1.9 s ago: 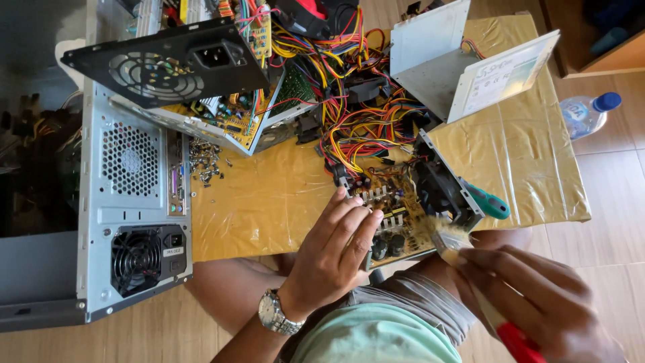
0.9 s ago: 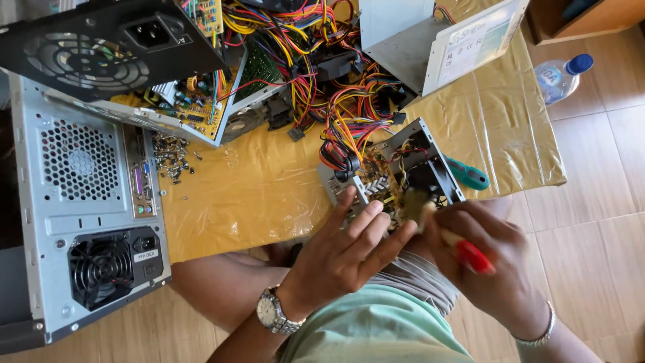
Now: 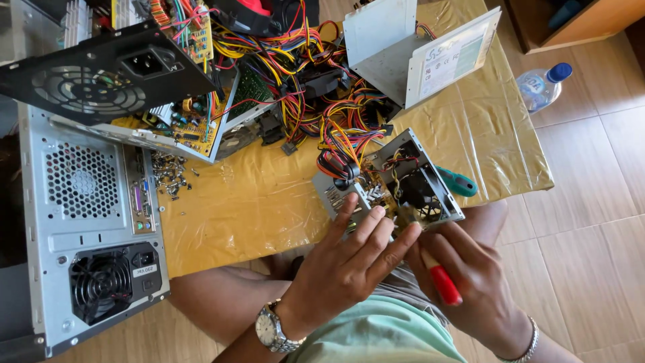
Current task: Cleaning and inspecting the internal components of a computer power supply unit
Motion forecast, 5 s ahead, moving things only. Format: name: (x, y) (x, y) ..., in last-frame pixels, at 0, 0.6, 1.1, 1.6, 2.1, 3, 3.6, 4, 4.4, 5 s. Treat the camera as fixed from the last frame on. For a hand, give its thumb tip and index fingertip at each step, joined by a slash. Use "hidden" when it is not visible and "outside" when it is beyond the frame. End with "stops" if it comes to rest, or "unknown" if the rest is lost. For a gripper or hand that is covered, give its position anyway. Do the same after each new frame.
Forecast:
open power supply unit with circuit board and fan: (386, 188) (393, 184) (404, 177) (361, 210) (362, 213) (326, 225) (332, 218) (332, 211) (333, 203) (325, 204)
wooden paintbrush with red handle tip: (429, 258) (469, 280) (465, 278) (487, 144) stops
left hand: (389, 249)/(417, 227) (396, 245)/(425, 222) (398, 235)/(425, 213) (332, 263)/(322, 223) (333, 257)/(301, 199) (261, 197)/(258, 176) (304, 265)/(266, 191) (300, 251)/(271, 180) (292, 251)/(276, 178) (287, 241)/(276, 180)
right hand: (408, 245)/(421, 251) (448, 259)/(452, 265) (456, 257)/(462, 264) (468, 183)/(485, 132) (488, 182)/(489, 158) (490, 173)/(490, 162) (494, 175)/(489, 168) (492, 177)/(488, 172) (494, 185)/(491, 177) (492, 185)/(490, 177)

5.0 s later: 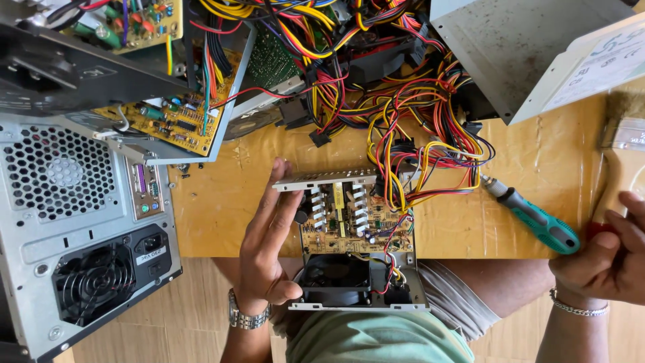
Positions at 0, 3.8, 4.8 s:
left hand: (291, 297)/(297, 189) (323, 303)/(318, 250) (324, 237)/(301, 213)
right hand: (612, 235)/(609, 215) (610, 207)/(617, 212) (389, 232)/(392, 227)

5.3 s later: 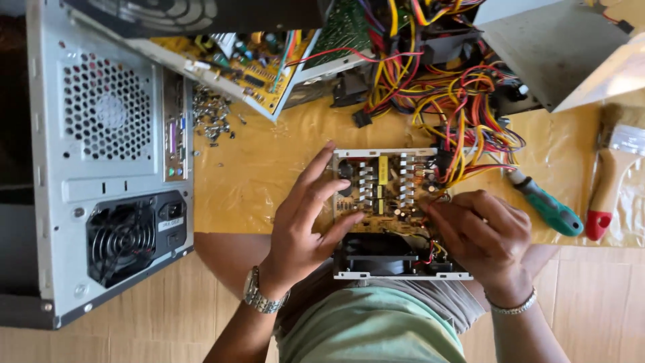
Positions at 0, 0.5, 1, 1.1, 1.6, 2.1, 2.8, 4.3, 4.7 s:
open power supply unit with circuit board and fan: (395, 214) (393, 216) (396, 211) (395, 210) (399, 213) (396, 213) (398, 210) (408, 219) (401, 216)
left hand: (361, 211)/(345, 183) (355, 205)/(352, 188) (351, 213)/(355, 209) (360, 210)/(358, 204) (370, 199)/(345, 209) (373, 201)/(351, 207) (366, 237)/(380, 205) (366, 311)/(345, 186) (381, 281)/(367, 195)
right hand: (428, 203)/(437, 209) (456, 204)/(460, 207) (452, 204)/(458, 212) (453, 203)/(456, 209) (454, 200)/(458, 208) (456, 198)/(461, 206) (457, 198)/(460, 208) (471, 213)/(472, 219) (609, 213)/(613, 212)

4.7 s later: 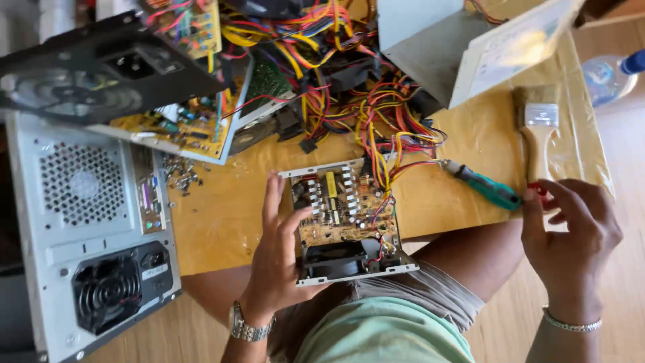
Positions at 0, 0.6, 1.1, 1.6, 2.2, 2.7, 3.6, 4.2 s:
wooden paintbrush with red handle tip: (538, 147) (513, 190) (486, 237) (401, 233) (400, 229) (492, 212) (460, 247) (436, 247)
left hand: (337, 282)/(312, 209) (345, 288)/(300, 215) (343, 284)/(297, 211) (335, 283)/(310, 205) (324, 289)/(328, 218) (330, 273)/(332, 223) (328, 279)/(333, 220) (315, 284)/(321, 229)

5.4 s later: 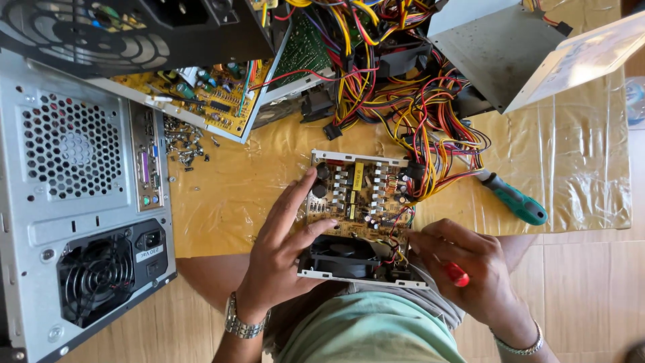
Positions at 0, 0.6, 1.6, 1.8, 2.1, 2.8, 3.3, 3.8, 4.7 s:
wooden paintbrush with red handle tip: (450, 270) (451, 261) (450, 271) (453, 272) (453, 271) (453, 273) (454, 276) (436, 258) (437, 256)
left hand: (332, 281)/(340, 219) (333, 275)/(338, 217) (332, 271)/(338, 215) (338, 266)/(339, 215) (308, 225)/(335, 216) (334, 272)/(338, 217) (339, 260)/(339, 216) (328, 280)/(336, 219) (334, 282)/(340, 225)
right hand: (417, 248)/(407, 237) (411, 248)/(397, 232) (413, 254)/(402, 223) (411, 254)/(400, 223) (412, 257)/(401, 225) (414, 257)/(404, 225) (413, 256)/(402, 229) (405, 238)/(405, 240) (406, 237)/(409, 237)

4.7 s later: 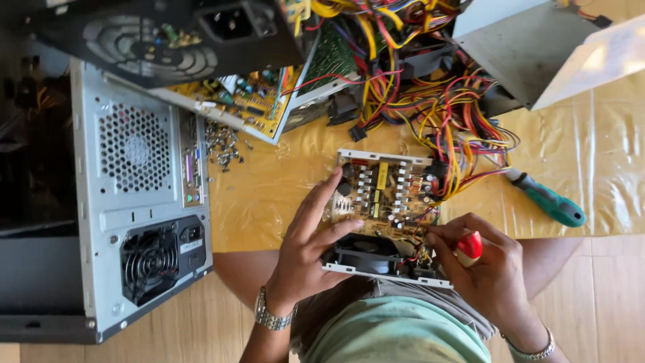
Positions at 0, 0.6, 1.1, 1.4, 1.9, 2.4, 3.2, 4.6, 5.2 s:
open power supply unit with circuit board and fan: (386, 217) (383, 217) (383, 217) (384, 218) (388, 219) (434, 230) (433, 241) (418, 219) (414, 223)
wooden paintbrush with red handle tip: (465, 256) (466, 255) (467, 254) (500, 263) (563, 291) (633, 333) (591, 323) (483, 335) (551, 324)
left hand: (360, 276)/(365, 222) (355, 276)/(364, 228) (353, 274)/(364, 231) (356, 276)/(358, 228) (377, 280)/(361, 243) (417, 262)/(413, 228) (387, 289)/(428, 234) (395, 273)/(417, 233) (412, 297)/(418, 257)
right hand: (433, 237)/(435, 237) (433, 235)/(434, 238) (433, 234)/(432, 234) (484, 248)/(465, 237) (520, 276)/(519, 247) (560, 287)/(595, 267) (530, 288)/(534, 265) (459, 318)/(467, 289) (511, 312)/(503, 277)

